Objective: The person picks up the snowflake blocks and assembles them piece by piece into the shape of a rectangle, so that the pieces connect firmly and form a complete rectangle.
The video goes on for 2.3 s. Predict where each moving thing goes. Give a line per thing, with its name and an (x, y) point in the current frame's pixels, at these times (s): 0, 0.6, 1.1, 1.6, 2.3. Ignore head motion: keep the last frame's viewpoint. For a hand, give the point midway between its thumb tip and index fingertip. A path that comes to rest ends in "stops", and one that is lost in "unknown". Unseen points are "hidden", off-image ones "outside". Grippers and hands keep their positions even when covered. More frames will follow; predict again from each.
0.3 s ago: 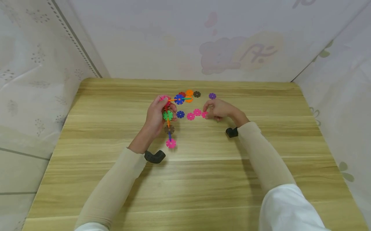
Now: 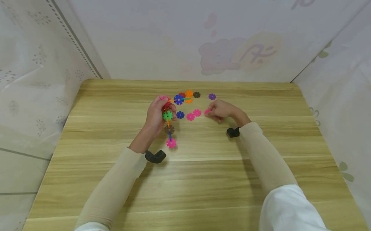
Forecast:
multicolored snowflake block assembly: (168, 116) (170, 116) (171, 117) (170, 118) (169, 123)
pink snowflake block: (208, 112) (201, 102) (197, 102) (196, 103) (195, 108)
left hand: (164, 98) (166, 99) (169, 100) (170, 102) (176, 106)
right hand: (205, 115) (198, 105) (193, 104) (193, 107) (193, 111)

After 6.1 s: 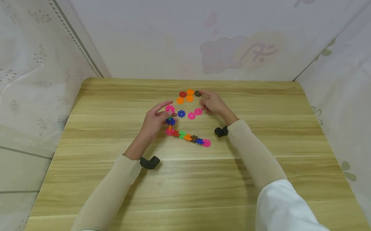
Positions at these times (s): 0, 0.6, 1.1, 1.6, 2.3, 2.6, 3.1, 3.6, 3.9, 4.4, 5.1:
brown snowflake block: (198, 94) (198, 94) (200, 97) (197, 102) (182, 111) (179, 112) (177, 114) (177, 115) (178, 112) (174, 113) (175, 113)
right hand: (196, 95) (193, 93) (196, 99) (194, 102) (179, 111) (175, 112) (174, 114) (173, 113) (175, 110) (183, 94) (184, 98)

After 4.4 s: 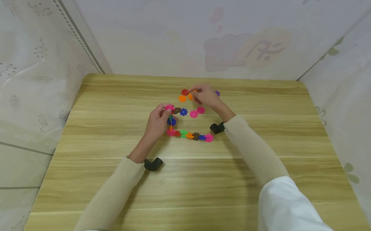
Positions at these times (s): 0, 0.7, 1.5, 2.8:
orange snowflake block: (191, 97) (192, 96) (197, 102) (185, 109)
right hand: (186, 92) (187, 96) (192, 103) (181, 111)

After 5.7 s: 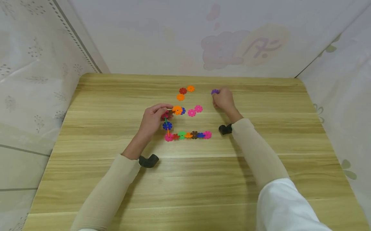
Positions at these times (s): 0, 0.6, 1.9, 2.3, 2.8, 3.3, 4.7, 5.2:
purple snowflake block: (215, 92) (204, 98) (185, 111) stops
right hand: (211, 94) (200, 98) (182, 112) (181, 111) (180, 111) (189, 91) (189, 91) (190, 95)

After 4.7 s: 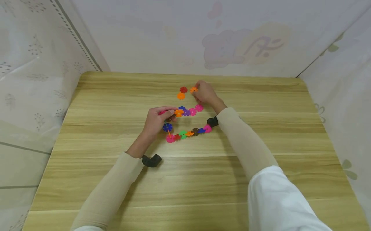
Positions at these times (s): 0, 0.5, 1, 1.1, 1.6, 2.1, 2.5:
orange snowflake block: (194, 89) (196, 94) (196, 104) (195, 106) (194, 107) (193, 110) (192, 107)
right hand: (190, 90) (191, 94) (193, 106) (192, 108) (190, 111) stops

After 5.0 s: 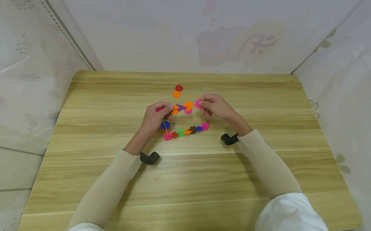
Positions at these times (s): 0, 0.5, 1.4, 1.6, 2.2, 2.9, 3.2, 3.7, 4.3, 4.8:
pink snowflake block: (159, 110) (158, 109) (160, 110) (159, 110) (159, 112) (152, 112) (149, 113) (150, 113) stops
orange snowflake block: (175, 110) (174, 109) (176, 109) (176, 110) (176, 110) (169, 112) stops
purple snowflake block: (181, 108) (181, 108) (182, 107) (181, 108) (182, 109) (175, 111) stops
orange snowflake block: (188, 106) (188, 107) (189, 106) (189, 107) (189, 107) (183, 109) (180, 108) (180, 108) (179, 106) (180, 105)
pink snowflake block: (198, 104) (197, 107) (196, 106) (196, 106) (196, 107) (190, 109) (188, 108) (187, 107) (186, 104) (188, 104)
blue snowflake block: (178, 107) (178, 107) (178, 107) (178, 107) (178, 107) (178, 107) (176, 105) (183, 104) (193, 101) (195, 103)
left hand: (169, 108) (169, 108) (170, 109) (170, 109) (170, 111) (163, 111) (160, 110) stops
right hand: (195, 105) (193, 107) (192, 106) (191, 106) (191, 106) (179, 102) (176, 106) (180, 107) (190, 104) (192, 106)

